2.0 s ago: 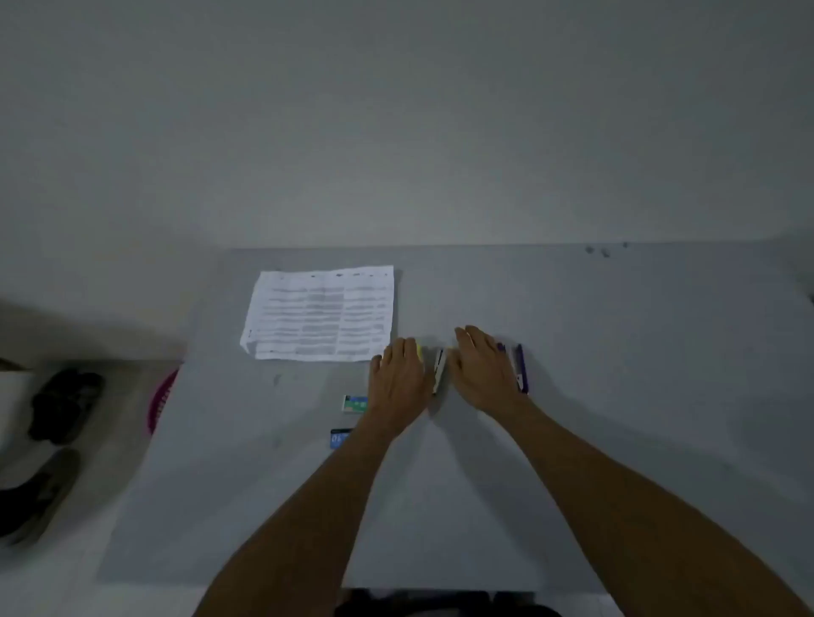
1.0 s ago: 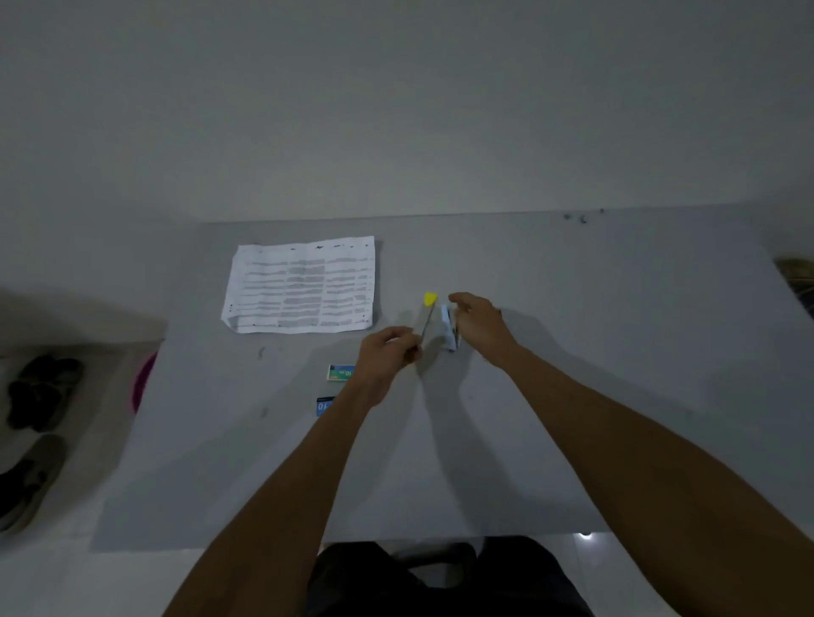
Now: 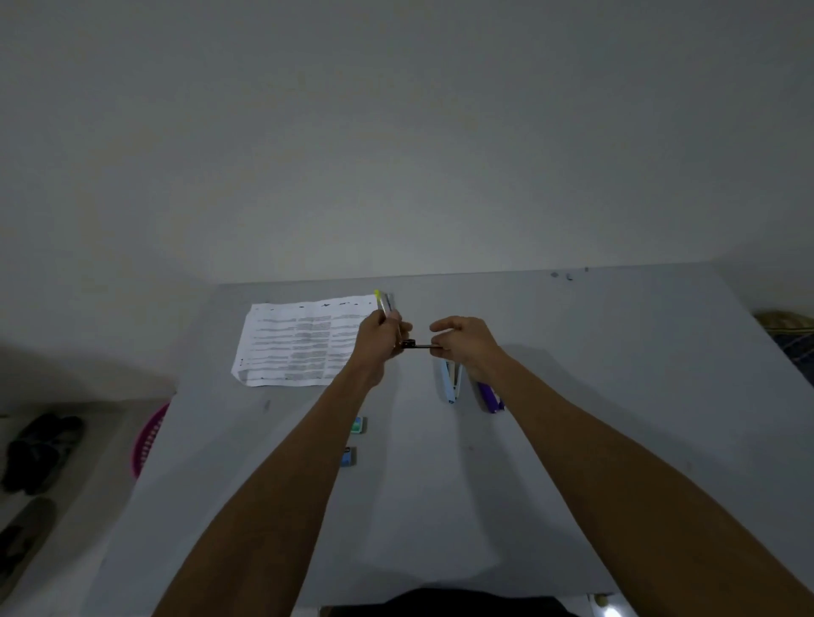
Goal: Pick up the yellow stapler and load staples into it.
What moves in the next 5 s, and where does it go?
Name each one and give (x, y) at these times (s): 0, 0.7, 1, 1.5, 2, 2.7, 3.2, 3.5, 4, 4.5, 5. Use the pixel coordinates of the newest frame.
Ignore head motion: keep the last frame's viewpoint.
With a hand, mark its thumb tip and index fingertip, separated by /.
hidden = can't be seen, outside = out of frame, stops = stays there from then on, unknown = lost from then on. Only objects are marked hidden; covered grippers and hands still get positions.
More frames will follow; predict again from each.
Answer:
yellow stapler: (399, 333) (418, 359) (420, 359) (419, 344) (411, 362) (400, 367) (401, 373) (400, 372) (402, 371) stops
left hand: (394, 313)/(401, 321) (422, 337)/(417, 343) (430, 337)/(426, 339) (421, 332)/(415, 333) (413, 353)/(425, 362) (400, 346)/(409, 359) (400, 351)/(408, 362) (399, 349)/(409, 362) (403, 347)/(416, 360) (402, 341)/(408, 353) (406, 338)/(412, 351)
right hand: (437, 345)/(432, 333) (428, 322)/(420, 317) (430, 321)/(432, 318) (454, 320)/(448, 323) (443, 323)/(445, 316) (430, 321)/(417, 316) (422, 347)/(415, 341) (418, 347)/(417, 345) (423, 353)/(416, 346) (414, 362)/(407, 351) (462, 336)/(442, 323)

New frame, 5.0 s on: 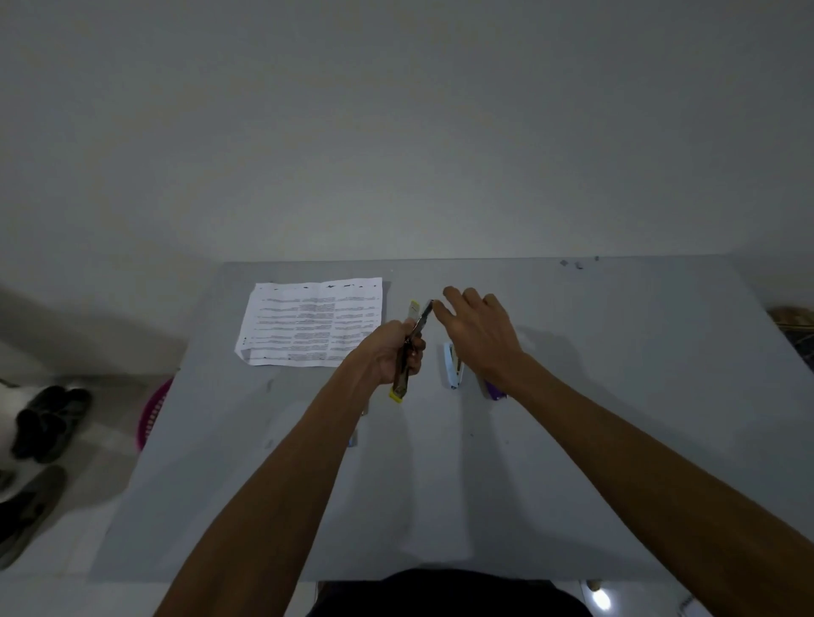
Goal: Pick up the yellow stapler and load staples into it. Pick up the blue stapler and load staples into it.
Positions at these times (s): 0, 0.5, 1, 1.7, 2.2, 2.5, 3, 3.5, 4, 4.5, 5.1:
yellow stapler: (408, 351) (409, 345) (409, 343) (458, 309) (459, 322) (462, 321) (421, 390) (425, 421) (419, 443) stops
blue staple box: (352, 439) (352, 439) (352, 439) (352, 439) (352, 439) (352, 439) (352, 439) (352, 439) (352, 439) (352, 439) (331, 454)
left hand: (411, 322)/(417, 335) (413, 314)/(421, 330) (415, 310)/(422, 330) (444, 319)/(445, 308) (458, 328)/(456, 320) (462, 326)/(456, 315) (434, 361)/(437, 382) (436, 398)/(442, 415) (426, 429)/(432, 434) (407, 453)/(405, 444) (339, 463)/(335, 426)
right hand: (468, 322)/(448, 308) (464, 322)/(443, 305) (467, 318)/(445, 304) (488, 309)/(451, 298) (481, 325)/(455, 315) (482, 333)/(458, 326) (515, 418)/(516, 417) (496, 399)/(492, 373) (463, 403)/(454, 403) (452, 414)/(443, 412) (452, 389)/(420, 373)

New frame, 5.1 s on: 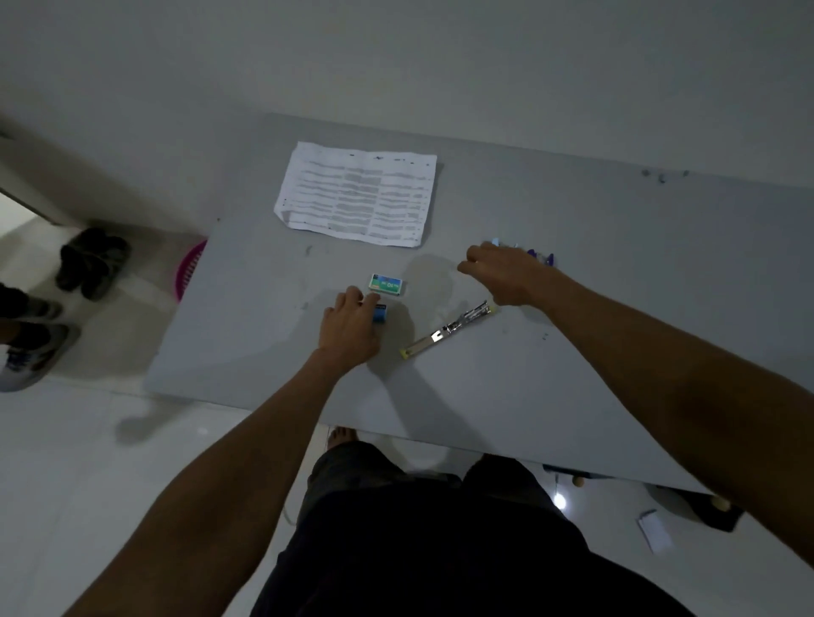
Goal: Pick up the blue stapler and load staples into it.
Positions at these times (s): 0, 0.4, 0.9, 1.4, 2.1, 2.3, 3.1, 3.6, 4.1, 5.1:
yellow stapler: (446, 331) (446, 331) (446, 331) (446, 331) (446, 331) (446, 331) (446, 331) (446, 331) (446, 331) (466, 318)
blue staple box: (376, 313) (376, 318) (456, 233) (473, 213) (467, 200) (468, 199) (467, 198) (456, 212) (398, 270) (421, 291)
strip of staples: hidden hidden hidden hidden hidden hidden (487, 207) (473, 227) (459, 244) (500, 286)
left hand: (371, 334)/(371, 300) (364, 327)/(371, 305) (455, 248)/(452, 226) (459, 223)/(453, 224) (450, 217)/(446, 217) (451, 215)/(448, 217) (446, 215)/(441, 217) (439, 227)/(425, 225) (392, 281)/(382, 278) (464, 325)/(454, 312)
right hand: (498, 282)/(466, 261) (465, 266)/(451, 253) (465, 240)/(466, 233) (488, 220)/(481, 215) (487, 214)/(484, 209) (480, 212)/(478, 207) (492, 210)/(496, 215) (468, 230)/(466, 228) (460, 259)/(464, 255) (501, 288)/(512, 285)

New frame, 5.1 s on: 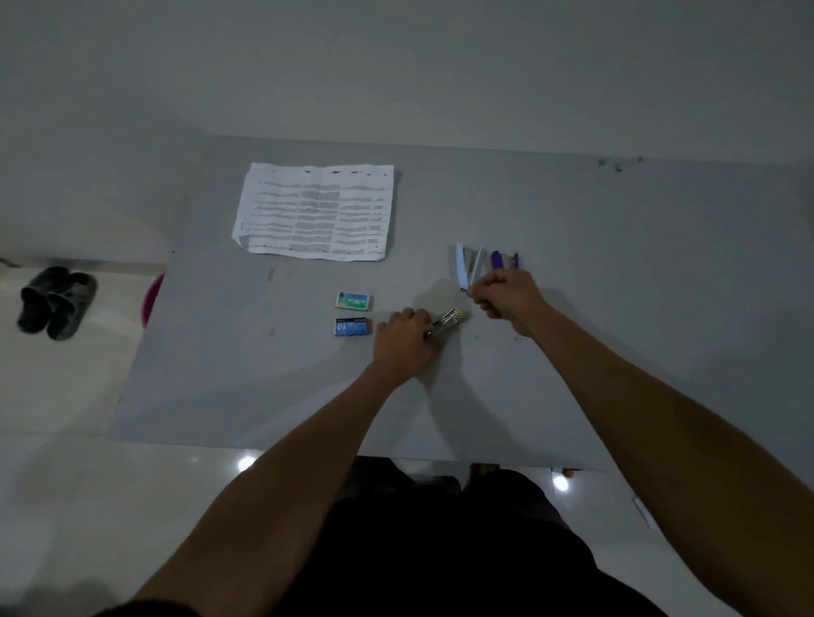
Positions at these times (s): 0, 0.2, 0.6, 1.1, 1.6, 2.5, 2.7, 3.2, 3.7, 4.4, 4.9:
yellow stapler: (436, 328) (437, 324) (430, 290) (432, 268) (438, 265) (436, 265) (434, 264) (427, 279) (416, 280) (422, 280) (414, 287)
strip of staples: (466, 294) (478, 299) (472, 265) (454, 255) hidden hidden hidden hidden hidden hidden hidden
left hand: (435, 336)/(425, 322) (425, 329)/(428, 325) (434, 294)/(431, 293) (438, 275)/(435, 263) (445, 267)/(439, 257) (442, 267)/(437, 257) (438, 266)/(433, 257) (429, 253)/(435, 264) (420, 258)/(429, 265) (424, 258)/(435, 263) (419, 265)/(427, 270)
right hand: (467, 295)/(477, 292) (480, 301)/(485, 299) (478, 268)/(478, 262) (464, 261)/(454, 254) (465, 263)/(455, 257) (470, 265)/(449, 261) (484, 256)/(467, 259) (465, 238)/(464, 234) (436, 246)/(437, 248) (445, 245)/(439, 244) (456, 253)/(438, 244)

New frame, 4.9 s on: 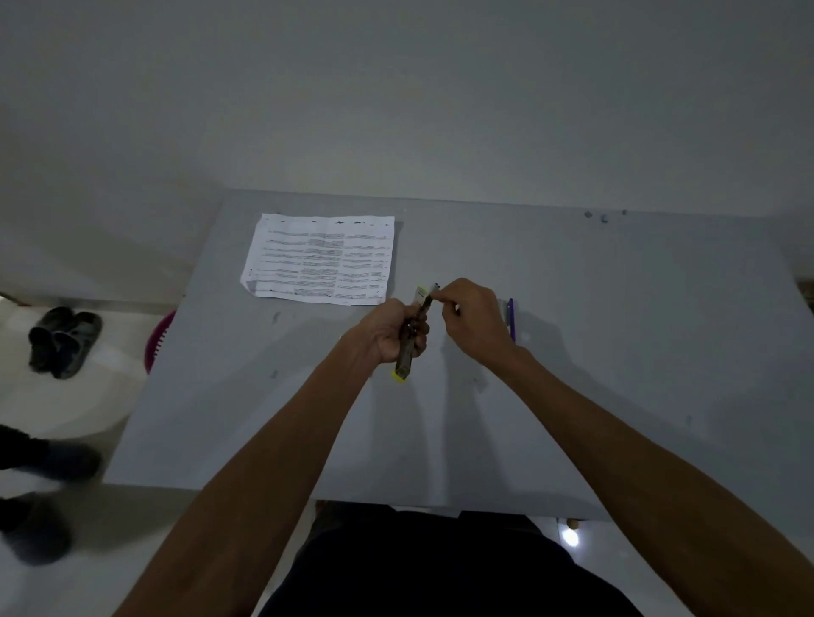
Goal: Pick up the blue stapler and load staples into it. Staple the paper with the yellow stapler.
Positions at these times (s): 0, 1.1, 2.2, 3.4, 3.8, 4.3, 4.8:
yellow stapler: (412, 332) (423, 312) (431, 290) (397, 246) (444, 238) (467, 242) (492, 233)
printed sheet of paper: (320, 260) (320, 260) (320, 260) (361, 225) (395, 215) (411, 207) (429, 189)
left hand: (417, 310)/(424, 315) (418, 315)/(429, 312) (361, 318)/(365, 319) (334, 239)/(338, 237) (383, 245)/(387, 244) (412, 230)/(407, 227) (379, 218)/(389, 221)
right hand: (452, 300)/(435, 291) (429, 296)/(423, 300) (416, 302)/(418, 294) (377, 242)/(378, 246) (429, 200)/(421, 211) (444, 220)/(444, 220) (471, 213)/(483, 216)

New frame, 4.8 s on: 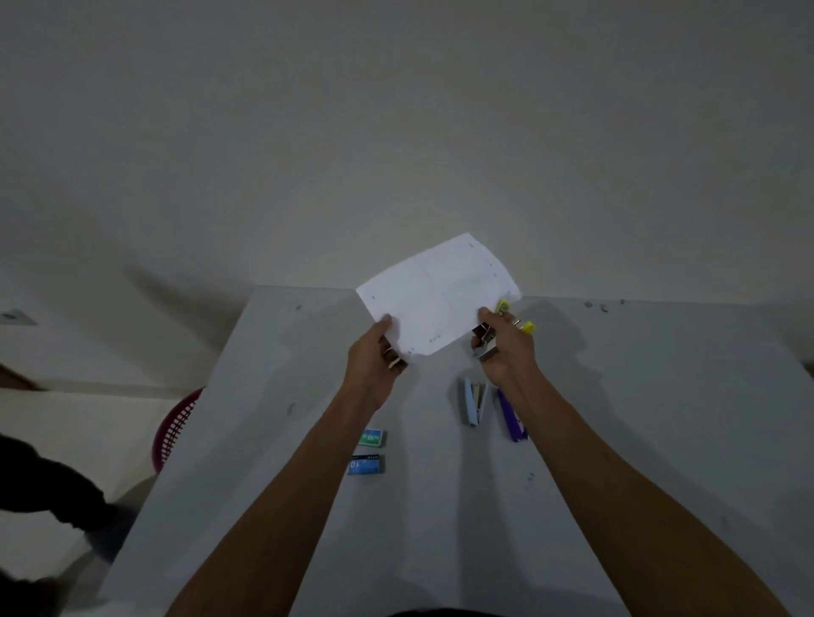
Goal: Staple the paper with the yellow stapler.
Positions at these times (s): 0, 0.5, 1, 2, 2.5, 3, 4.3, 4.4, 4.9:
yellow stapler: (499, 331) (490, 332) (488, 330) (470, 353) (470, 361) (467, 368) (437, 348) (424, 346) (402, 356)
printed sheet of paper: (439, 294) (435, 298) (431, 293) (439, 295) (442, 301) (443, 305) (382, 344) (375, 355) (364, 371)
left hand: (394, 319)/(403, 321) (418, 316)/(413, 316) (433, 323)/(419, 311) (442, 334)/(425, 315) (444, 342)/(430, 325) (445, 343)/(429, 327) (370, 393)/(367, 392) (369, 400)/(357, 399) (357, 407)/(351, 391)
right hand: (478, 313)/(489, 316) (469, 310)/(475, 313) (467, 309)/(476, 312) (469, 318)/(448, 346) (469, 324)/(456, 347) (462, 331)/(452, 356) (420, 353)/(429, 353) (409, 354)/(417, 353) (394, 367)/(399, 364)

